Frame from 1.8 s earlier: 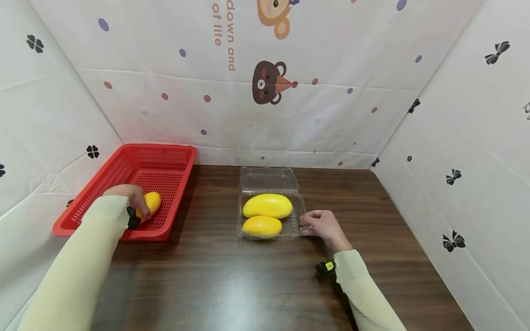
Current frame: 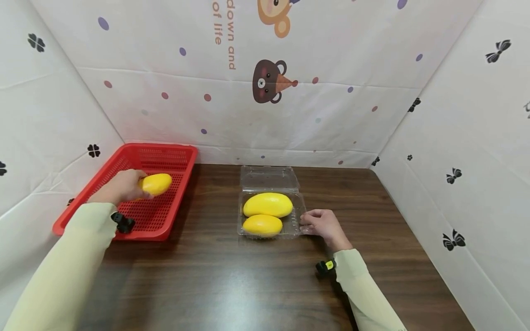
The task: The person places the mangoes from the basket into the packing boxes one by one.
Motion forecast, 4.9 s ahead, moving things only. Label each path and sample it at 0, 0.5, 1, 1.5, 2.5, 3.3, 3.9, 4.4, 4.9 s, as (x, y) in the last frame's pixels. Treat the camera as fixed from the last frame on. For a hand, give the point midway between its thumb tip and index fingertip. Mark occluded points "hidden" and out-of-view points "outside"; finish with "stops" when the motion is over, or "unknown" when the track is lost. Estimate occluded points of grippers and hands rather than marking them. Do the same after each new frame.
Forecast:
yellow mango: (154, 185) (160, 177) (165, 170) (180, 169) (220, 178) (245, 191) (262, 207) (273, 214) (283, 218)
left hand: (149, 189) (154, 180) (161, 171) (175, 170) (216, 179) (242, 191) (260, 206) (273, 212) (284, 216)

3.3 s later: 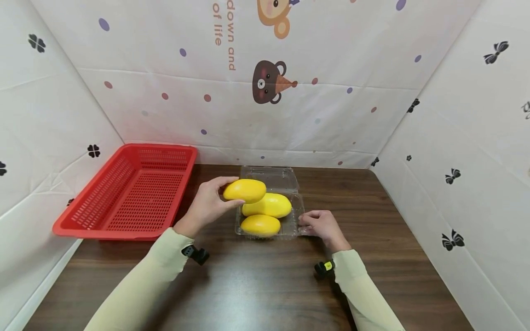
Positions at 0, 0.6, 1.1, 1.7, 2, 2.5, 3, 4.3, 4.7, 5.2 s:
yellow mango: (245, 191) (261, 207) (272, 214) (283, 218) (286, 221) stops
left hand: (242, 191) (260, 206) (273, 212) (284, 216) (289, 222) (286, 224) (285, 226) (242, 190) stops
right hand: (302, 221) (302, 221) (301, 219) (301, 217) (302, 217) (301, 217) (302, 217) (301, 194) stops

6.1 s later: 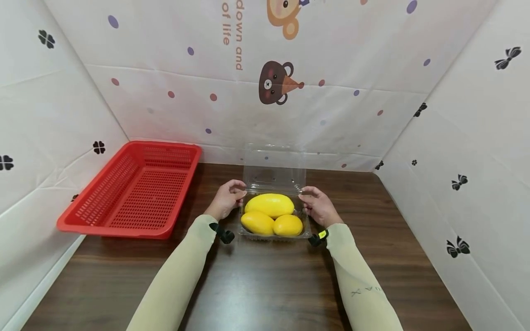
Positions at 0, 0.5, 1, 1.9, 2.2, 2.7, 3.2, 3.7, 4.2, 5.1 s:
clear plastic clamshell box: (274, 200) (274, 200) (274, 204) (274, 214) stops
left hand: (247, 190) (247, 191) (247, 192) (245, 194) (244, 193) (243, 195) (241, 213) (241, 222) (241, 226) (241, 228)
right hand: (302, 194) (302, 195) (302, 195) (303, 196) (304, 196) (308, 199) (311, 214) (312, 222) (311, 224) (310, 229)

